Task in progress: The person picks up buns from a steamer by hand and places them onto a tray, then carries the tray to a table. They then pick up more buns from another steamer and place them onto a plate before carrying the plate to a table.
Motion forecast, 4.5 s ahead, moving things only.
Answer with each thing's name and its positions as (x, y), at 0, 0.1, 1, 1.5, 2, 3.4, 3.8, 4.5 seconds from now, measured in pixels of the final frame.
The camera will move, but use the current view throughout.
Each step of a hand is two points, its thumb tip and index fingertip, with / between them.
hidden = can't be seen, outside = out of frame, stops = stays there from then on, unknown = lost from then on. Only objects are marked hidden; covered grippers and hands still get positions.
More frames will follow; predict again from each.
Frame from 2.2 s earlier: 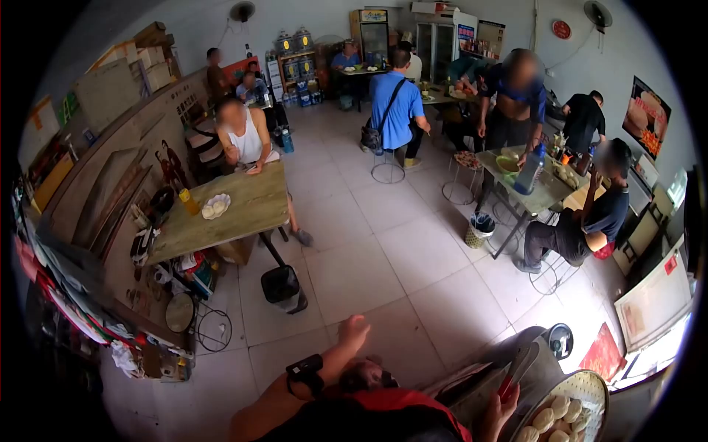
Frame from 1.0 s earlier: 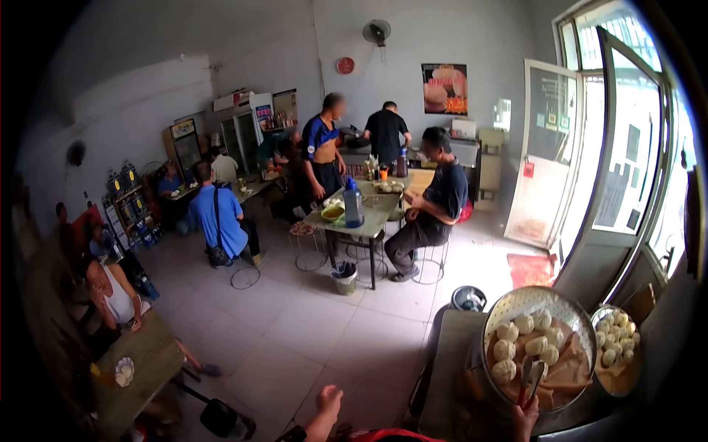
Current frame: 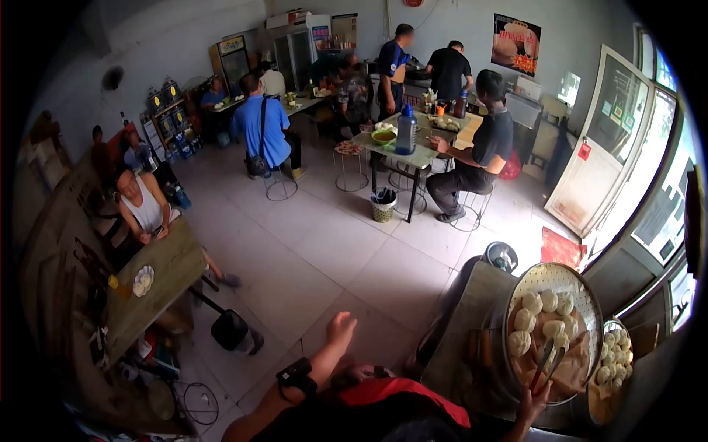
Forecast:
red-handled metal tongs: (547, 368) (544, 371) (561, 380) (581, 420) (591, 418) (596, 392) (593, 419) (620, 387)
white steamed bun: (553, 329) (553, 329) (553, 329) (553, 329) (560, 310) (536, 358) stops
left hand: (355, 321)/(349, 314) (356, 321)/(350, 315) (454, 307)/(456, 298) (548, 341)/(557, 318) (561, 321)/(566, 304) (538, 381)/(546, 363) (518, 376)/(524, 355) (511, 363)/(508, 330)
right hand: (530, 385)/(550, 380) (530, 387)/(546, 378) (541, 399)/(555, 397) (567, 435)/(580, 432) (577, 433)/(586, 431) (589, 408)/(594, 400) (580, 429)/(590, 429) (606, 397)/(618, 395)

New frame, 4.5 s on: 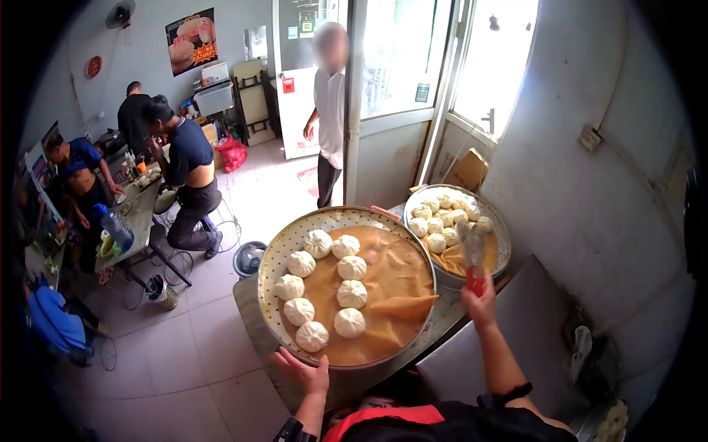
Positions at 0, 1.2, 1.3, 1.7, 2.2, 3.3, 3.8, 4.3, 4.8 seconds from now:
red-handled metal tongs: (473, 263) (408, 318) (408, 319) (451, 301) (457, 326) (525, 366) hidden hidden hidden
white steamed bun: (350, 323) (350, 323) (350, 323) (350, 323) (350, 323) (347, 322) (342, 318) (319, 316) (324, 310)
white steamed bun: (352, 294) (352, 294) (352, 294) (352, 294) (352, 294) (352, 294) (352, 294) (347, 289) (301, 277)
white steamed bun: (352, 267) (352, 267) (352, 267) (352, 267) (352, 267) (352, 267) (349, 271) (354, 267) (330, 270)
white steamed bun: (345, 246) (345, 246) (345, 246) (345, 246) (345, 246) (345, 246) (345, 246) (345, 245) (323, 247)
left hand: (322, 360)/(280, 348) (306, 354)/(263, 345) (304, 354)/(262, 345) (305, 356)/(263, 343) (303, 355)/(263, 344) (362, 321)/(343, 295) (352, 324)/(340, 305) (351, 298)/(344, 280) (332, 306)/(314, 289)
right hand: (465, 289)/(482, 268) (404, 346)/(419, 337) (403, 347)/(418, 338) (440, 324)/(452, 318) (446, 351)/(458, 342) (508, 348)/(526, 336) (354, 286)/(347, 263) (351, 267)/(346, 254) (325, 273)/(320, 251)

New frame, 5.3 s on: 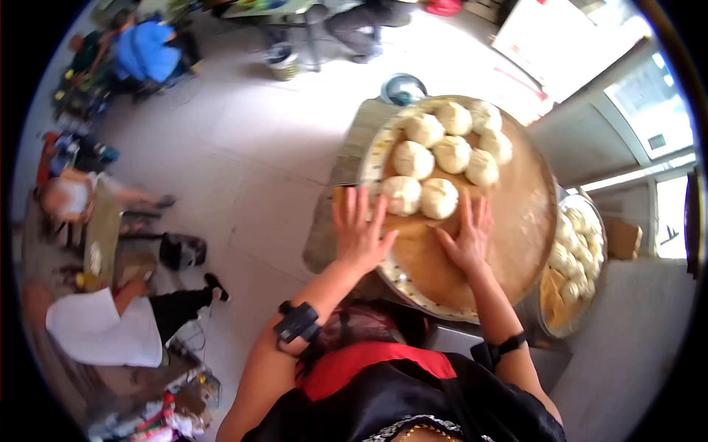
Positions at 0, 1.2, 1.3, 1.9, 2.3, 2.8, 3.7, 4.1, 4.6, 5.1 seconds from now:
left hand: (398, 233)/(389, 199) (179, 161)/(175, 153) (194, 152)/(192, 142) (291, 49)/(296, 45) (377, 6)/(379, 8) (506, 27)/(508, 31) (569, 67)/(569, 73) (533, 57)/(534, 64) (407, 54)/(404, 63) (344, 89)/(347, 102)
right hand: (443, 232)/(468, 198) (428, 231)/(462, 232) (443, 243)/(470, 240) (399, 44)/(417, 23) (448, 24)/(462, 21) (528, 39)/(535, 40) (553, 37)/(560, 42) (497, 7)/(504, 9) outside outside

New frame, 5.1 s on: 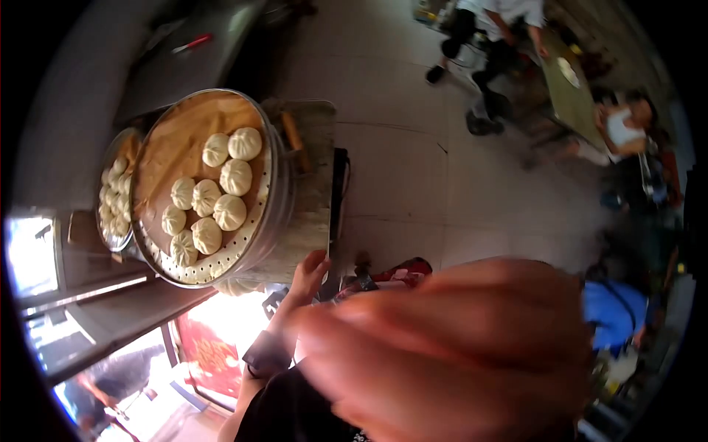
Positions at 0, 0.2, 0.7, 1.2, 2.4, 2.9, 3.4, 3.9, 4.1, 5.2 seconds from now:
single perforated steamer tray of buns: (118, 190) (118, 190) (118, 190) (118, 190) (118, 190) (118, 190) (126, 187) (126, 190) (129, 191) (164, 84)
left hand: (325, 265)/(321, 256) (324, 268)/(321, 264) (375, 134)/(363, 138) (294, 28)/(284, 37) (243, 66)/(231, 78) (253, 66)/(252, 79) (275, 58)/(288, 64) (215, 87)/(194, 104) (211, 89)/(190, 104) (212, 85)/(189, 98)
right hand: outside (477, 288)/(488, 318) outside outside (206, 29)/(196, 25) (141, 120)/(137, 117) (133, 129)/(132, 128) (124, 135)/(132, 136) (133, 129)/(138, 124) (193, 29)/(194, 33)

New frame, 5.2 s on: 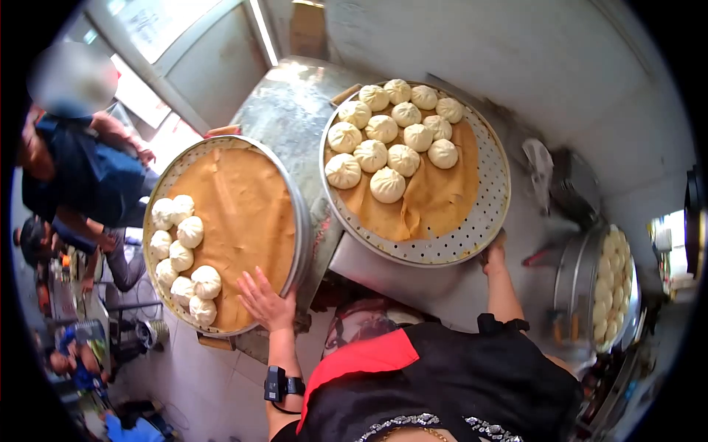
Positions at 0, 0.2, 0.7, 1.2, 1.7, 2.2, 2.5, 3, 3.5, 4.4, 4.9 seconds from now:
single perforated steamer tray of buns: (415, 172) (434, 198) stops
rectangular metal serving tray: (577, 182) (577, 182) (577, 182) (578, 174) (490, 250) stops
white steamed bun: (442, 154) (442, 154) (442, 154) (442, 154) (442, 154) (490, 209) (478, 253) stops
white steamed bun: (437, 128) (437, 128) (437, 128) (437, 128) (437, 128) (437, 128) (462, 157) (500, 244) stops
white steamed bun: (424, 96) (424, 96) (424, 96) (424, 96) (424, 96) (424, 96) (424, 96) (424, 96) (484, 231) (476, 239) (466, 254)
white steamed bun: (449, 109) (449, 109) (449, 109) (449, 109) (449, 109) (449, 109) (449, 109) (449, 109) (449, 109) (490, 262) (478, 281)
white steamed bun: (406, 114) (406, 114) (406, 114) (406, 114) (406, 114) (406, 114) (406, 114) (406, 114) (406, 114) (406, 114) (444, 136)
left hand: (290, 288)/(255, 270) (291, 286)/(257, 268) (363, 278)/(345, 265) (430, 269)/(415, 253) (455, 249)/(444, 230) (465, 210)/(462, 182) (467, 185)/(468, 163) (462, 186)/(467, 167) (457, 178)/(455, 155) (473, 255)/(482, 230) (464, 257)/(462, 235)
right hand: (488, 233)/(486, 230) (502, 260)/(506, 262) (569, 193)/(575, 186) (589, 174)/(590, 170) (494, 294)/(493, 285) (504, 217)/(502, 193) (477, 168)/(472, 147) (512, 212)/(506, 191) (492, 237)/(485, 212) (499, 276)/(501, 259) (448, 129)/(444, 126)

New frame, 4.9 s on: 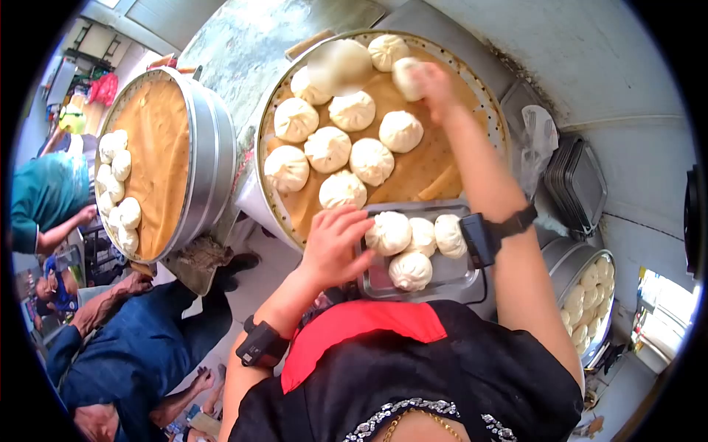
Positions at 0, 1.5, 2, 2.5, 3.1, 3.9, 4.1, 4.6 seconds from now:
rectangular metal serving tray: (420, 251) (414, 246) (407, 260) (412, 270) (384, 252) (245, 305) (226, 316) (219, 334)
white steamed bun: (409, 77) (417, 334) stops
white steamed bun: (343, 192) (343, 192) (343, 192) (351, 182) (342, 237) (244, 291) stops
left hand: (368, 252)/(371, 222) (334, 237)/(324, 216) (316, 280)/(304, 265) (348, 222)/(349, 186) (341, 316)/(342, 304) (199, 349)/(209, 334) (188, 357)/(197, 343) (204, 391)/(196, 366)
right hand: (408, 68)/(410, 64) (461, 274)/(460, 261) (452, 292)/(449, 272) (461, 309)/(456, 291) (439, 292)/(433, 275) (290, 320)/(275, 307) (255, 330)/(241, 320) (254, 345)/(240, 333)

